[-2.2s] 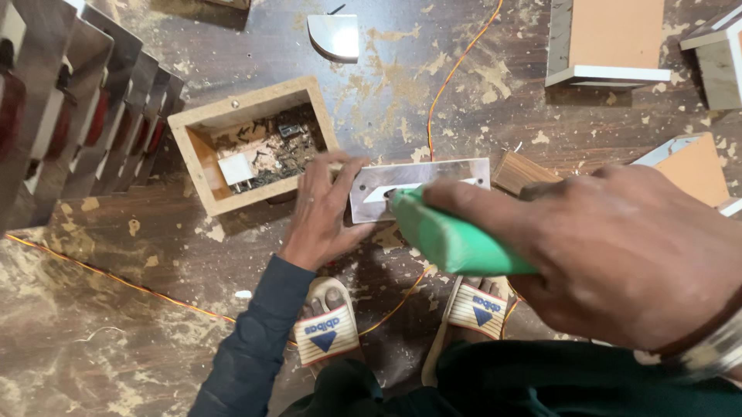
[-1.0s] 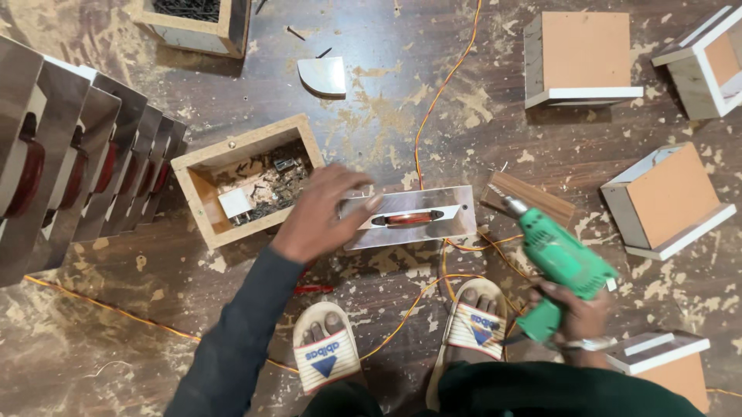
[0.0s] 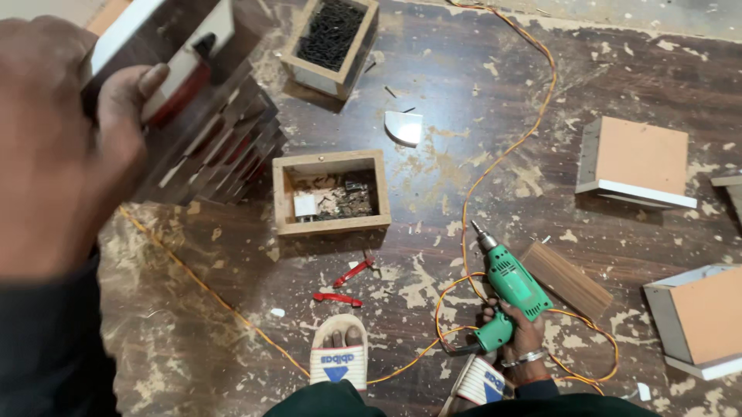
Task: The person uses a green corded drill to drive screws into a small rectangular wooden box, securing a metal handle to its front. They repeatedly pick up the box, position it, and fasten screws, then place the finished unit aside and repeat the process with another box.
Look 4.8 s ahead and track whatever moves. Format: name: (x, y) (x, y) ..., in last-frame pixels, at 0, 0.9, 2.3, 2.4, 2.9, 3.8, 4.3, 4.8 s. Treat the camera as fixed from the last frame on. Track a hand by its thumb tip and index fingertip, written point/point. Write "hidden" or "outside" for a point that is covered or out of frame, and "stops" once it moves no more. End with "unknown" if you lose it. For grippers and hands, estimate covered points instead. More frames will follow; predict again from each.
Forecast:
small wooden drawer with handle: (168, 75) hidden (199, 136) stops
small wooden drawer with glossy front: (635, 164) (635, 164) (430, 256) (431, 255) (436, 257) (433, 248) stops
red drawer handle: (337, 299) (337, 299) (337, 299) (337, 299) (337, 299) (337, 299) (385, 277) (439, 253)
left hand: (135, 74)/(111, 79) (326, 116)/(320, 101) (413, 256)/(397, 237) (411, 246)/(393, 228) (365, 223)/(364, 223) (337, 197)/(331, 198) (330, 184)/(330, 185) (408, 262)/(411, 248)
right hand: (501, 288)/(501, 276) (541, 292)/(553, 292) (452, 268)/(450, 259) (453, 269)/(449, 258) (453, 278)/(438, 285) (341, 313)/(343, 286) (429, 312)/(422, 302) (470, 269)/(461, 256)

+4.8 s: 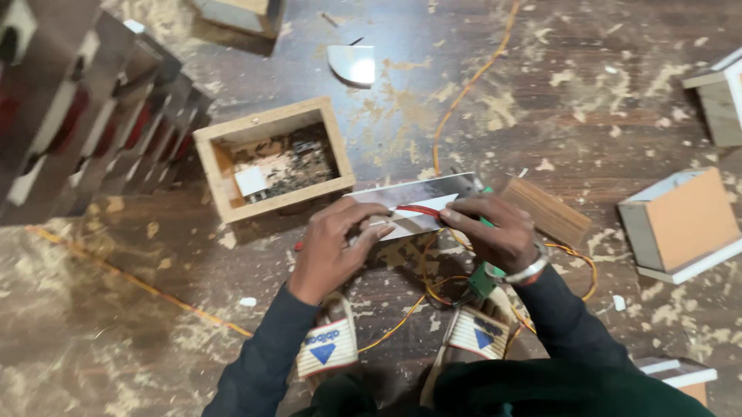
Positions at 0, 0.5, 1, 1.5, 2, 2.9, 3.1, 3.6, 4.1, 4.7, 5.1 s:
green corded drill: (487, 273) (487, 273) (487, 273) (487, 273) (487, 273) (487, 273) (487, 273) (504, 227) (498, 226) stops
red drawer handle: (417, 211) (413, 199) (411, 202) (407, 210) (409, 212) (409, 212) (409, 212) (409, 212) (409, 212) (356, 296) (318, 279)
left hand: (384, 227)/(385, 209) (379, 228)/(380, 219) (372, 232)/(383, 215) (372, 226)/(371, 210) (372, 225)/(372, 211) (321, 224)/(326, 216) (262, 196)/(270, 189) (293, 171)/(285, 154) (298, 159)/(302, 151) (288, 171)/(292, 160) (290, 169)/(292, 154)
right hand: (453, 222)/(443, 212) (454, 216)/(451, 189) (449, 202)/(446, 185) (441, 211)/(442, 197) (442, 210)/(444, 197) (515, 216)/(526, 207) (522, 247)/(544, 237) (485, 240)/(497, 233) (492, 239)/(506, 214) (360, 307)/(360, 289) (355, 268)/(352, 262)

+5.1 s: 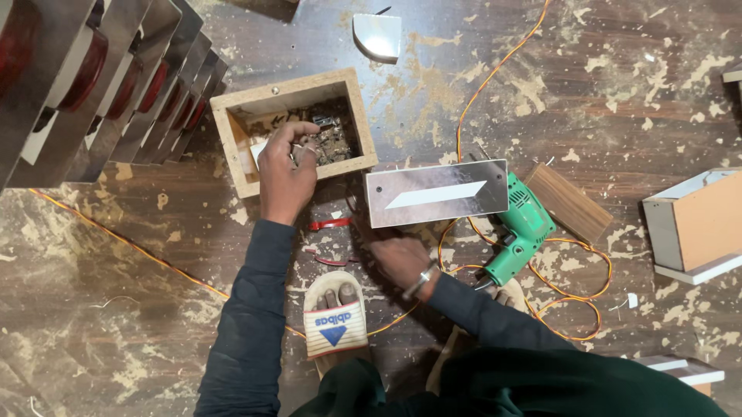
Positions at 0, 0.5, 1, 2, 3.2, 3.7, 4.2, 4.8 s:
green corded drill: (525, 220) (525, 220) (525, 220) (525, 220) (539, 220) (553, 247) (535, 250) (611, 257)
red-brown handle with dark ends: hidden (382, 270) (437, 192) (441, 197) stops
left hand: (309, 145)/(312, 130) (308, 147)/(309, 134) (326, 137)/(321, 107) (314, 158)/(318, 138) (270, 123)/(281, 123) (327, 149)/(340, 141) (381, 178)/(389, 185) (420, 213)/(411, 191)
right hand: (369, 252)/(366, 245) (401, 268)/(393, 254) (480, 190)/(469, 181) (467, 206)/(475, 171) (541, 245)/(529, 232) (549, 292)/(575, 236) (531, 295)/(578, 231) (600, 298)/(645, 235)

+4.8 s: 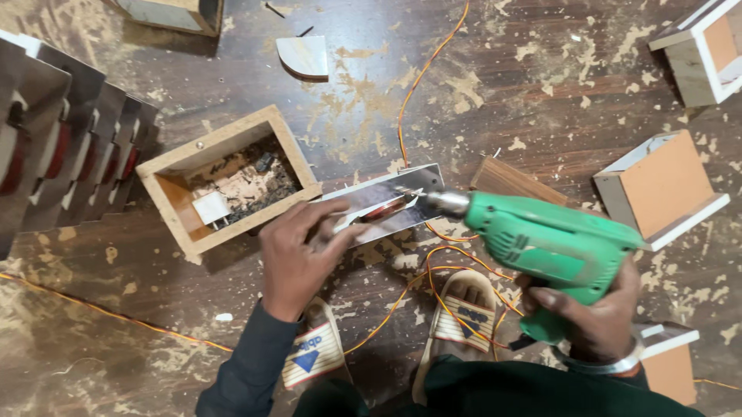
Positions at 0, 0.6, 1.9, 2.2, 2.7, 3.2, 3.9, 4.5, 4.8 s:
green corded drill: (547, 246) (579, 252) (548, 249) (525, 247) (522, 230) (507, 247) (567, 247) (488, 264) (485, 261)
small wooden drawer with glossy front: (380, 204) (379, 203) (376, 204) (375, 204) (372, 197) (370, 191) (371, 198) stops
left hand: (361, 229)/(350, 208) (360, 228)/(353, 210) (359, 228)/(353, 210) (358, 229)/(354, 210) (355, 227)/(349, 209) (356, 227)/(350, 208) (255, 228)/(261, 207) (313, 226)/(331, 223) (297, 218)/(311, 208)
right hand: (542, 287)/(578, 218) (574, 292)/(605, 226) (605, 305)/(591, 212) (566, 292)/(534, 202) (560, 269)/(525, 181) (586, 287)/(506, 207) (584, 297)/(616, 206) (505, 309)/(526, 230) (496, 307)/(521, 230)

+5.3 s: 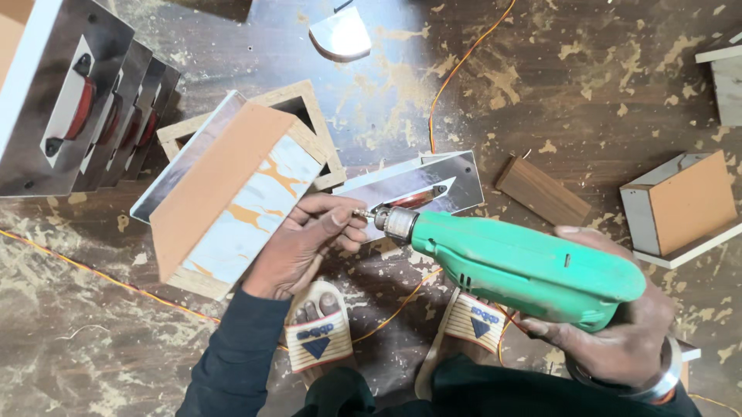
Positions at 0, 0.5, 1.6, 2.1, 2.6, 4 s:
green corded drill: (524, 269) (529, 269) (483, 272) (469, 260) (429, 243) (515, 239)
left hand: (339, 212)/(356, 208) (346, 213)/(362, 211) (348, 238)/(390, 205) (366, 241)/(385, 200) (368, 233)/(358, 179) (378, 242)/(366, 176)
right hand: (537, 314)/(574, 237) (549, 321)/(585, 233) (555, 325)/(520, 214) (546, 311)/(499, 202) (527, 301)/(460, 217) (515, 233)/(495, 234)

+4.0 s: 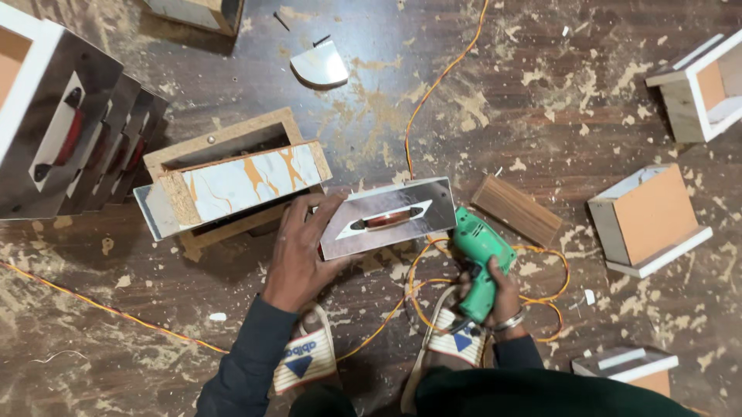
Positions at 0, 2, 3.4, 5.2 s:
green corded drill: (481, 249) (427, 276) stops
small wooden drawer with glossy front: (386, 218) (383, 217) (422, 196) (30, 102)
bright red drawer handle: hidden (306, 255) (318, 262) (328, 267)
left hand: (355, 257)/(342, 194) outside (297, 269)/(306, 261) unknown
right hand: (489, 246)/(471, 248) (418, 231)/(415, 170) (452, 214)/(472, 158) (598, 240)/(663, 222)

